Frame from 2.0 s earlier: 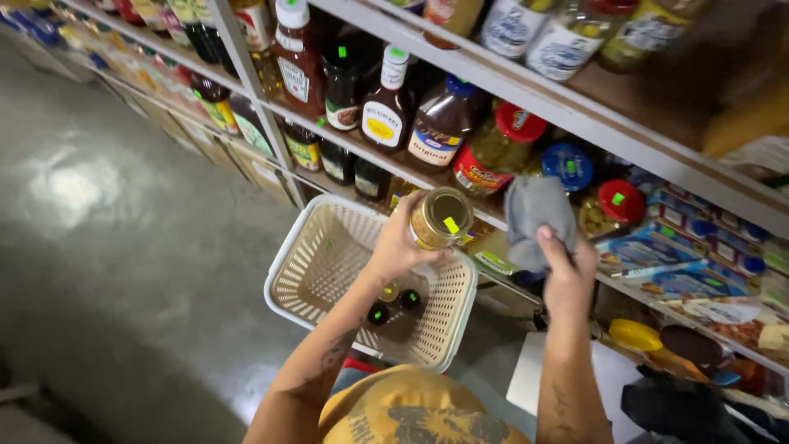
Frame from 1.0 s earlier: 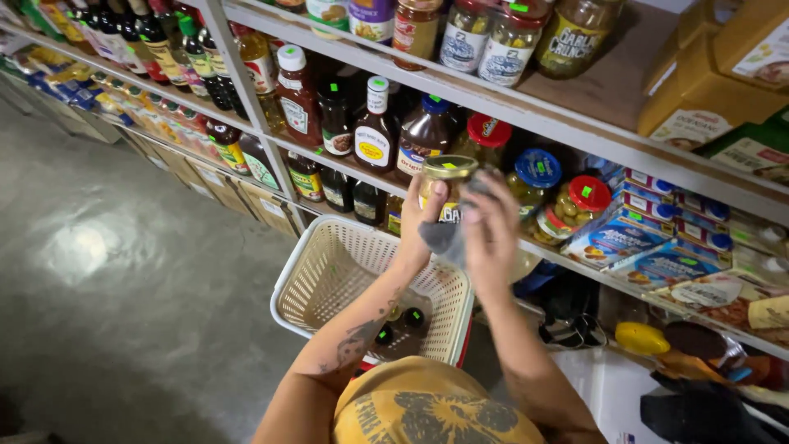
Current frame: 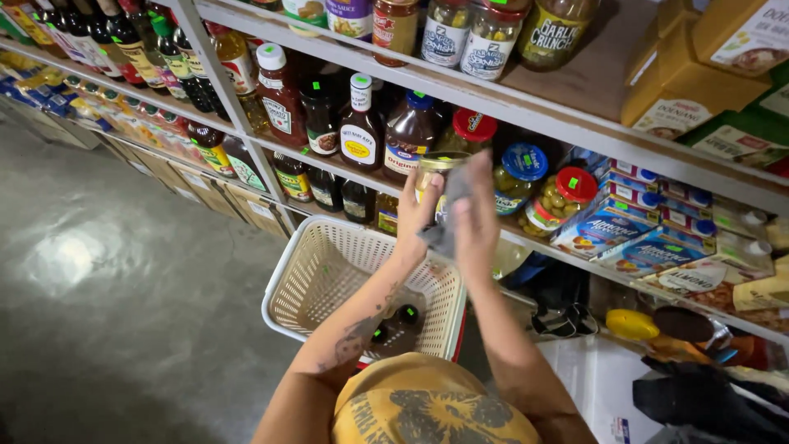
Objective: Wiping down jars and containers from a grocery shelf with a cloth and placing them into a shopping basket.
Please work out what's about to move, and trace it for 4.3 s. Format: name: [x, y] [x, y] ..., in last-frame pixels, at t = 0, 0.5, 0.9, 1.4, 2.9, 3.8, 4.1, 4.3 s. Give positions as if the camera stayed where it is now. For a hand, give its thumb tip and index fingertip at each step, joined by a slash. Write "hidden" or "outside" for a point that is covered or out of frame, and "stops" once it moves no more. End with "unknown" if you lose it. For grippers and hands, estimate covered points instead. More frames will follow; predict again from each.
grey cloth: [451, 210] [464, 206] [440, 213] [468, 179] [505, 182] [471, 183] [501, 197] [492, 181]
gold-lidded Garlic Crunch jar: [438, 183] [448, 176] [437, 179] [442, 181] [466, 184] [453, 174] [465, 190] [460, 176]
left hand: [440, 174]/[426, 159] [461, 174]/[446, 160] [451, 169]/[437, 158] [431, 160]/[443, 160] [460, 171]/[449, 147] [462, 170]/[456, 160] [452, 158]/[449, 137] [476, 174]/[452, 156]
right hand: [459, 192]/[463, 168] [450, 200]/[500, 180] [450, 199]/[472, 167] [464, 209]/[465, 181] [503, 180]/[486, 172] [459, 195]/[481, 163] [512, 180]/[487, 172] [481, 196]/[499, 174]

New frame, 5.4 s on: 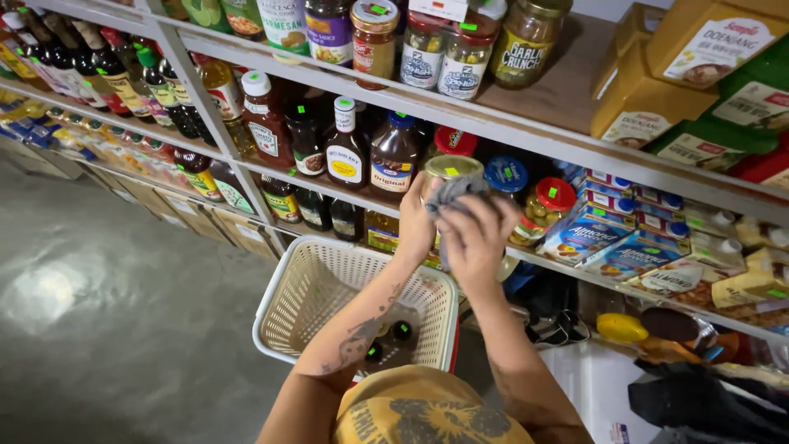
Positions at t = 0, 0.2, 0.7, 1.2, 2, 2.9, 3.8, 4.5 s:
grey cloth: [459, 197] [485, 208] [506, 196] [582, 136] [558, 121] [560, 120] [554, 115] [514, 185]
gold-lidded Garlic Crunch jar: [450, 185] [451, 210] [463, 201] [612, 34] [550, 39] [544, 30] [548, 21] hidden
gold-lidded Garlic Crunch jar: [526, 44] [526, 44] [526, 44] [526, 44] [526, 44] outside outside hidden
left hand: [443, 181]/[440, 168] [440, 180]/[441, 168] [451, 178]/[446, 166] [577, 81]/[558, 10] [514, 77]/[513, 38] [511, 75]/[517, 41] [515, 72]/[517, 32] [463, 196]/[457, 163]
right hand: [442, 219]/[449, 206] [492, 184]/[492, 175] [512, 190]/[520, 177] [544, 97]/[643, 45] [523, 82]/[575, 54] [523, 79]/[549, 37] [520, 70]/[551, 27] [502, 177]/[525, 151]

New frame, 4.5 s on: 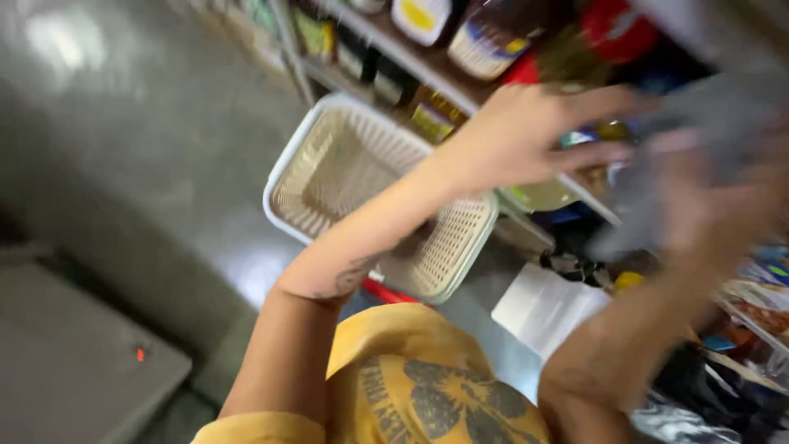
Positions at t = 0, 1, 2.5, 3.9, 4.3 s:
grey cloth: [690, 154] [422, 234] [588, 213] [571, 179] [592, 222]
gold-lidded Garlic Crunch jar: hidden [414, 215] [564, 181] [583, 124] [620, 138]
left hand: [622, 158]/[645, 99] [418, 219]/[407, 209] [596, 155]/[552, 109] [621, 134]/[589, 80] [655, 146]/[596, 70]
right hand: [679, 134]/[754, 111] [413, 226]/[433, 202] [623, 170]/[624, 156] [589, 166]/[671, 118] [662, 173]/[667, 144]

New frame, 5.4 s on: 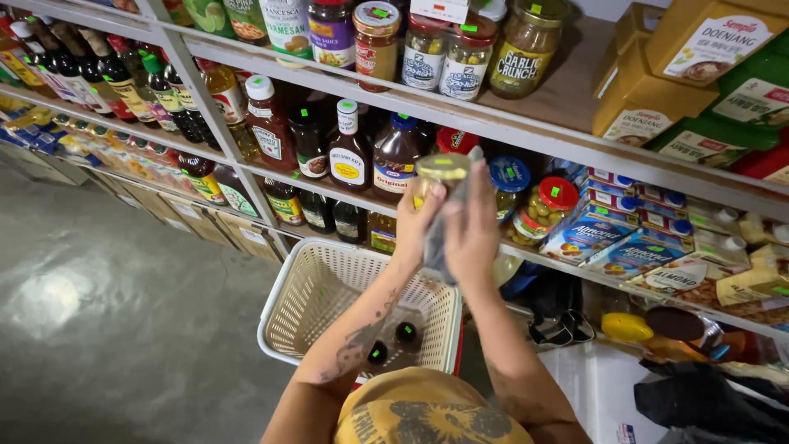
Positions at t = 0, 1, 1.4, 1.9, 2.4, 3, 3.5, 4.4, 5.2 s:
grey cloth: [444, 228] [487, 228] [464, 251] [475, 204] [458, 202] [501, 212] [466, 226] [483, 201] [469, 207]
gold-lidded Garlic Crunch jar: [440, 187] [453, 203] [455, 187] [442, 189] [442, 190] [454, 205] [453, 211] [457, 207] [456, 185]
left hand: [449, 183]/[444, 171] [450, 185]/[452, 163] [464, 180]/[438, 160] [424, 159]/[451, 173] [443, 180]/[441, 164] [468, 233]/[447, 177] [467, 238]/[447, 185] [449, 188]/[446, 182] [447, 175]/[444, 169]
right hand: [451, 194]/[470, 174] [491, 196]/[486, 159] [483, 198]/[486, 182] [469, 221]/[478, 193] [464, 203]/[464, 184] [517, 200]/[511, 197] [487, 227]/[483, 225] [474, 205]/[476, 195] [442, 221]/[474, 178]

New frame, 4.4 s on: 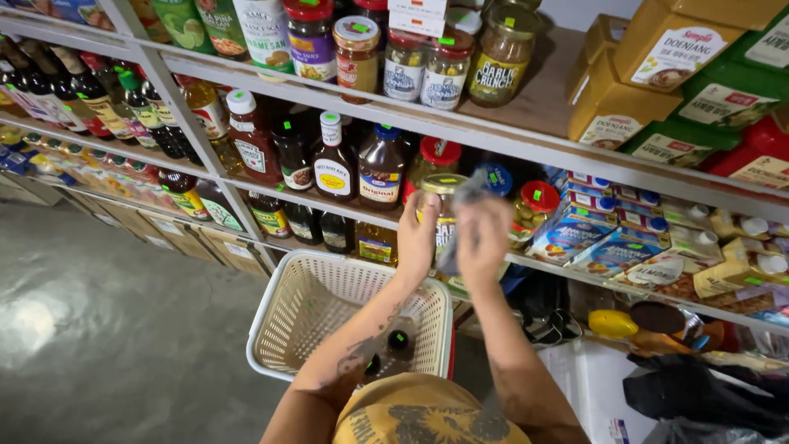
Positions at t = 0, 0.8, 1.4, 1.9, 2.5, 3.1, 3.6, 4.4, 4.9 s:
grey cloth: [466, 210] [452, 216] [507, 236] [530, 137] [521, 136] [521, 139] [519, 144] [522, 147] [409, 305]
gold-lidded Garlic Crunch jar: [441, 216] [439, 195] [522, 162] [529, 49] [516, 60] [509, 60] [509, 62] [514, 60] hidden
left hand: [432, 199]/[430, 192] [429, 187]/[427, 180] [514, 202]/[507, 102] [508, 96]/[495, 29] [499, 98]/[479, 49] [494, 105]/[476, 74] [493, 105]/[475, 82] [490, 108]/[480, 92] [413, 290]/[413, 287]
right hand: [457, 214]/[459, 204] [426, 231]/[455, 188] [468, 216]/[511, 166] [499, 106]/[556, 46] [493, 110]/[537, 70] [496, 109]/[529, 75] [495, 108]/[529, 75] [502, 114]/[540, 77] [411, 282]/[421, 268]

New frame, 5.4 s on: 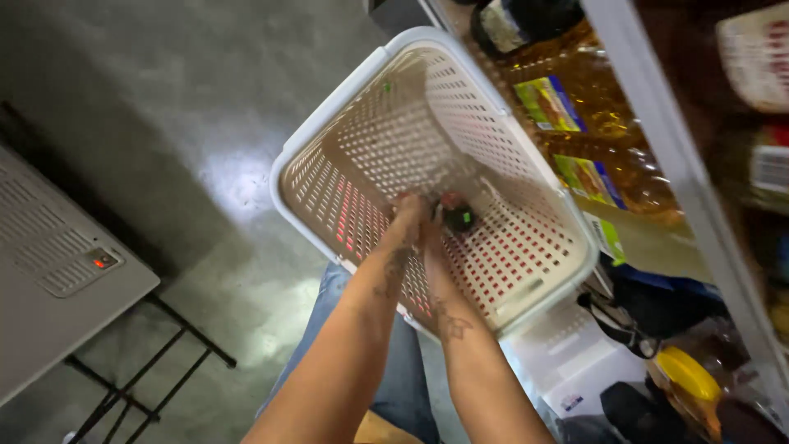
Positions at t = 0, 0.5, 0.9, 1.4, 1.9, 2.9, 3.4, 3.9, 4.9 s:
grey cloth: [428, 216] [431, 257] [607, 259] outside outside outside outside outside outside
black-lidded Chilli Crunch jar: [417, 210] [431, 239] [525, 231] [726, 242] outside outside outside outside outside
left hand: [416, 205]/[415, 197] [423, 236]/[435, 196] [504, 292]/[567, 208] outside/[760, 236] outside outside outside outside outside
right hand: [426, 218]/[432, 199] [414, 260]/[453, 232] [523, 281]/[613, 234] outside outside outside outside outside outside

